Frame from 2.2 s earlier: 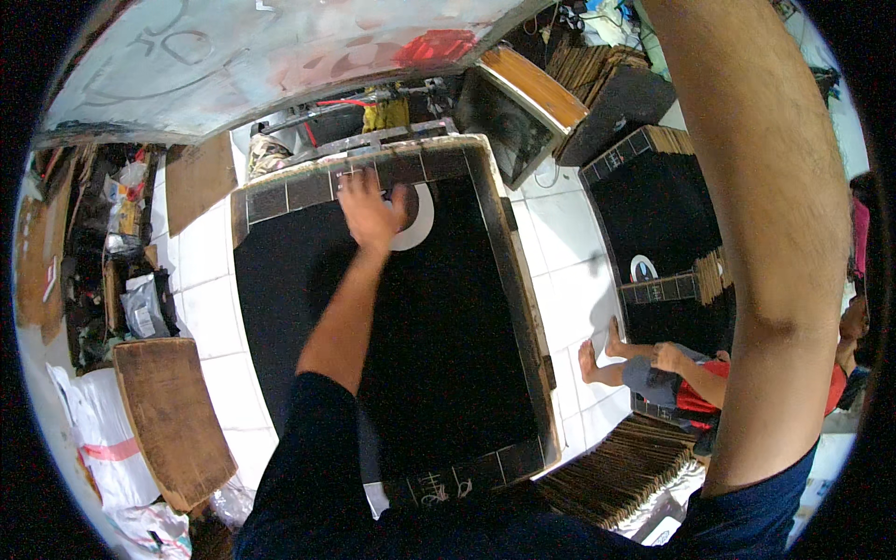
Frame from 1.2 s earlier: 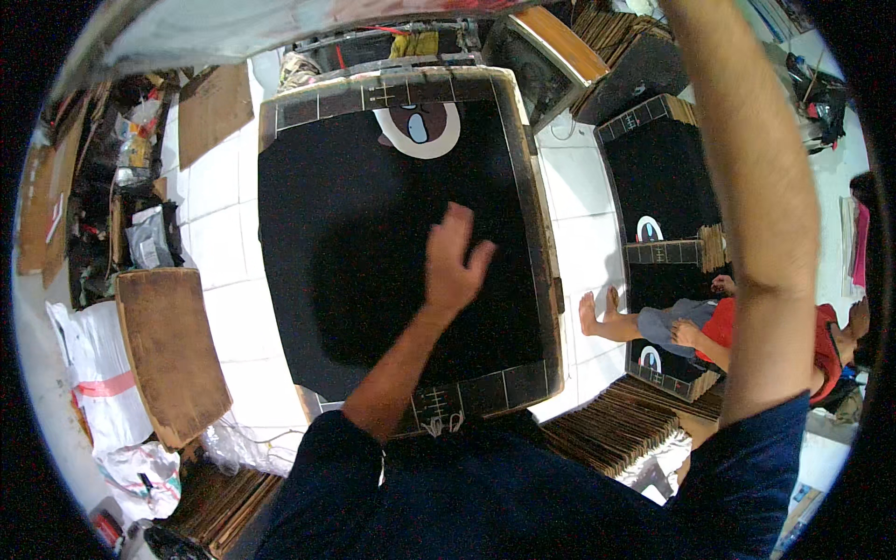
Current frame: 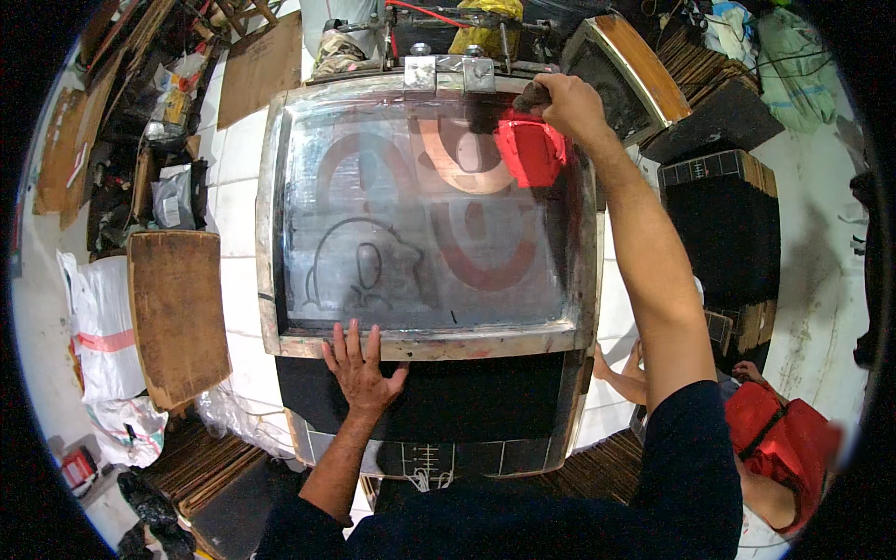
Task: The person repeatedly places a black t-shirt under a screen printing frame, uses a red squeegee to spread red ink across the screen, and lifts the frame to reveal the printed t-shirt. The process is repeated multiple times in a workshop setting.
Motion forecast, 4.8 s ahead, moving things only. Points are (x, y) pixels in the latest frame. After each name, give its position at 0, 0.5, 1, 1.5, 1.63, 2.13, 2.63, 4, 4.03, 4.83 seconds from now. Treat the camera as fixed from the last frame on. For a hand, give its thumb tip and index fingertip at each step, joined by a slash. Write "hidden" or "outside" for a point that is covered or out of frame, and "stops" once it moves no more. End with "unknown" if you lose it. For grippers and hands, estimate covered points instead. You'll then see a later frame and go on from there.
wooden screen printing frame: (424, 217) (424, 217) (424, 217) (415, 219) (415, 217) (415, 217) outside outside outside outside
small squeegee with red ink: (532, 104) (531, 115) (534, 169) (538, 132) (535, 98) (538, 113) hidden hidden hidden hidden
black t-shirt on board: hidden hidden hidden hidden hidden hidden hidden (312, 339) (302, 338) (173, 379)
left hand: (401, 362)/(375, 326) (405, 361)/(380, 325) (399, 355)/(381, 325) (390, 359)/(379, 334) (389, 360)/(379, 335) (387, 372)/(367, 341) (260, 345)/(252, 346) (318, 430)/(320, 432) (305, 423)/(307, 426) (169, 517)/(182, 524)
right hand: (542, 109)/(534, 87) (550, 125)/(540, 106) (558, 183)/(550, 156) (552, 135)/(548, 112) (544, 108)/(537, 79) (498, 326)/(507, 289) unknown

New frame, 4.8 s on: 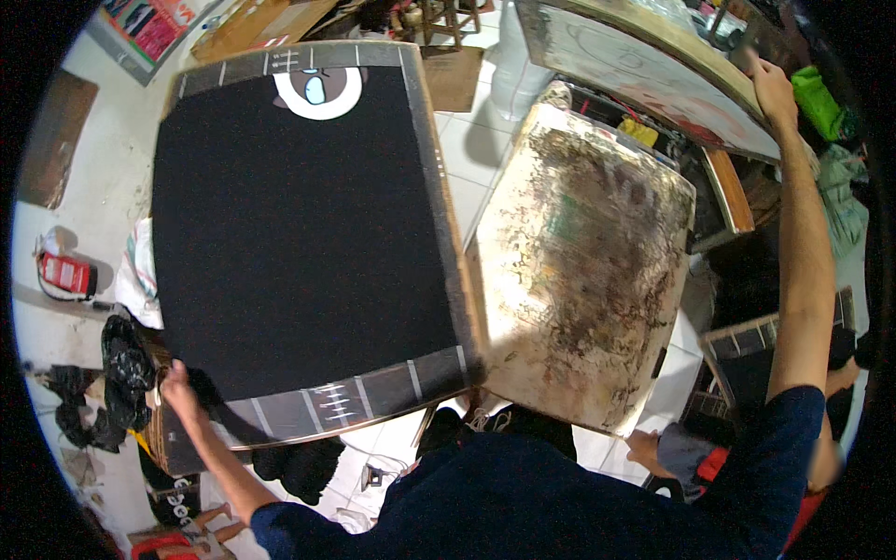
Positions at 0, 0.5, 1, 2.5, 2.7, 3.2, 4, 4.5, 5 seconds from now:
wooden screen printing frame: (658, 73) (636, 79) (637, 77) (596, 214) stops
small squeegee with red ink: hidden hidden hidden (678, 163) (680, 156) (684, 156) (690, 174) (695, 173) (701, 145)
black t-shirt on board: (308, 238) (545, 278) (567, 280) (560, 332) stops
left hand: (177, 358)/(186, 375) (420, 316)/(406, 313) (442, 301)/(424, 296) (527, 310)/(526, 269) (527, 310)/(526, 270) (523, 312)/(525, 271) (528, 307)/(529, 269) (534, 290)/(538, 268) (540, 287)/(542, 265)
right hand: (746, 49)/(750, 65) (747, 62)/(749, 76) (744, 42)/(751, 61) (665, 188)/(662, 166) (661, 185)/(659, 166) (664, 188)/(663, 173) (664, 223)/(665, 209) (667, 208)/(668, 192) (669, 198)/(678, 179)

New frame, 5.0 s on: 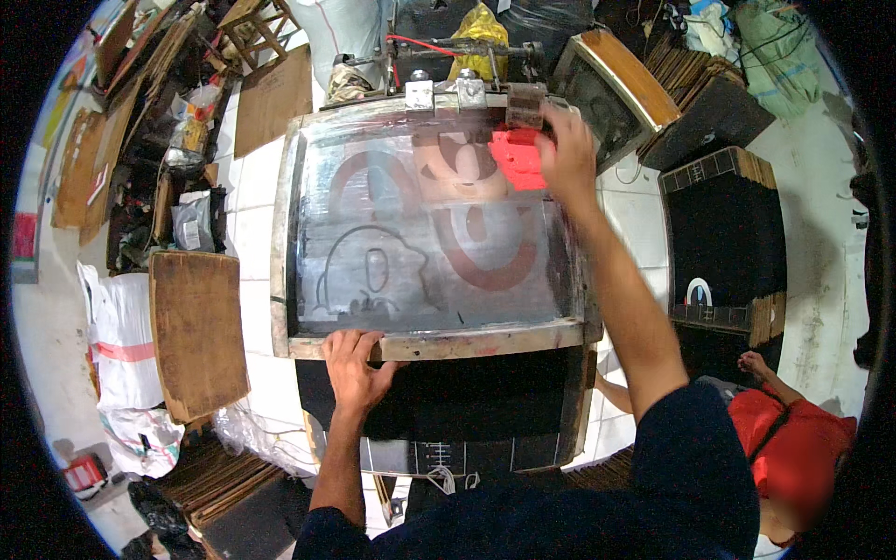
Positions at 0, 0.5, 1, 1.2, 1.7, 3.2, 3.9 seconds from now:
wooden screen printing frame: (434, 224) (395, 136) outside outside outside (411, 10) (390, 7)
black t-shirt on board: hidden hidden hidden hidden (270, 392) (429, 334) (435, 316)
left hand: (393, 358)/(380, 336) (261, 320)/(230, 305) (391, 447)/(390, 441) (385, 449)/(375, 440) (270, 417)/(276, 420) (330, 399)/(317, 397) (324, 371)/(297, 372)
right hand: (538, 149)/(542, 115) (578, 127)/(602, 92) outside outside outside unknown

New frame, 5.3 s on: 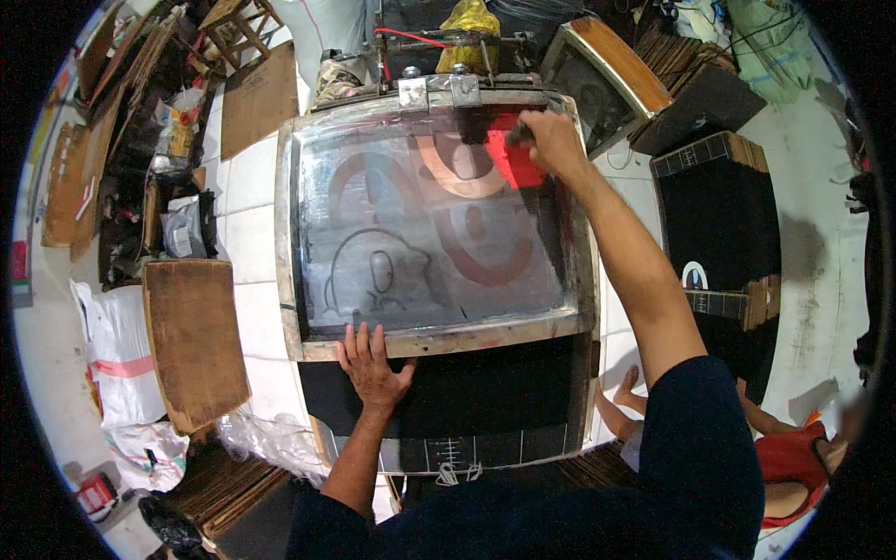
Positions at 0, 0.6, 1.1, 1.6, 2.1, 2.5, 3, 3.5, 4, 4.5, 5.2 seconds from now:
wooden screen printing frame: (434, 224) (434, 224) (428, 222) (423, 220) (405, 155) (418, 23) outside outside outside outside outside
small squeegee with red ink: (521, 134) (525, 155) (531, 143) (519, 99) (538, 121) stops
black t-shirt on board: hidden hidden hidden hidden hidden hidden hidden hidden hidden (351, 353) (166, 456)
left hand: (411, 355)/(378, 326) (413, 353)/(380, 327) (399, 357)/(381, 334) (399, 356)/(379, 331) outside unknown
right hand: (534, 144)/(522, 123) (539, 160)/(532, 144) (541, 149)/(529, 129) (521, 117)/(524, 90) (572, 210)/(599, 172) outside outside outside unknown

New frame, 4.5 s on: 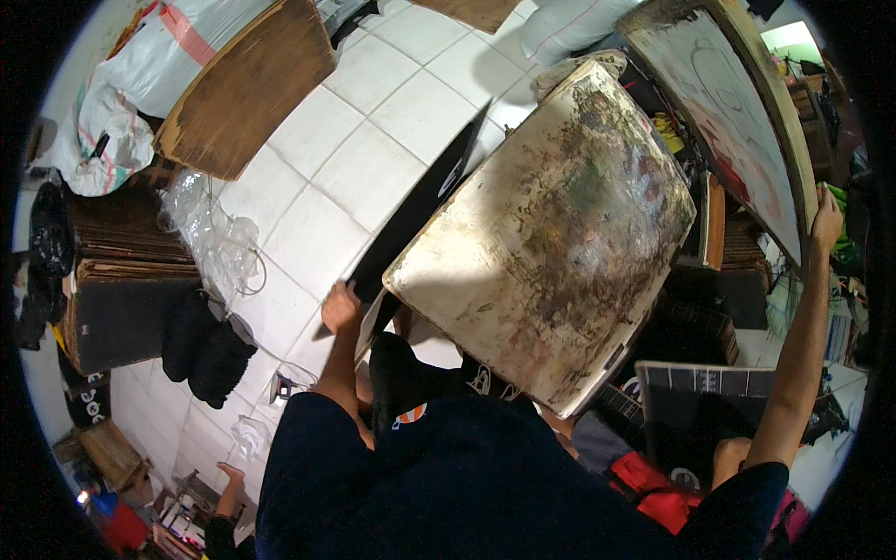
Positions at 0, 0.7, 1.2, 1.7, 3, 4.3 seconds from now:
wooden screen printing frame: (728, 119) (720, 105) (699, 103) (691, 88) (585, 184) (573, 190)
small squeegee with red ink: (758, 209) (758, 209) (758, 209) (758, 209) (758, 209) (684, 196)
black t-shirt on board: (409, 217) (182, 117) (446, 180) (542, 244) (531, 301) (531, 301)
right hand: (823, 183)/(820, 186) (815, 169)/(811, 173) (809, 182)/(807, 183) (817, 186)/(811, 188) (648, 256)/(659, 250) (669, 205)/(676, 185)

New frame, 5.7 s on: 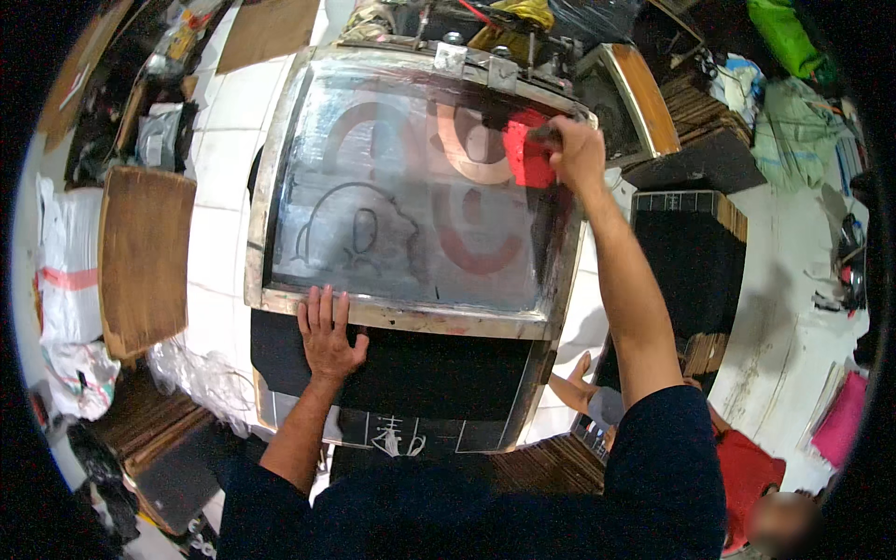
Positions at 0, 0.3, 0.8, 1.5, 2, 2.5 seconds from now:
wooden screen printing frame: (417, 193) (417, 193) (419, 190) (425, 184) (493, 16) outside
small squeegee with red ink: (542, 136) (544, 174) (546, 145) (569, 111) hidden hidden
left hand: (358, 330)/(343, 292) (355, 316)/(343, 286) (344, 319)/(339, 298) (350, 318)/(339, 294) (245, 335)/(232, 319) (336, 399)/(324, 384)
right hand: (557, 145)/(554, 122) (545, 187)/(539, 163) (544, 150)/(538, 129) (483, 292)/(499, 270) (763, 49)/(766, 47) unknown

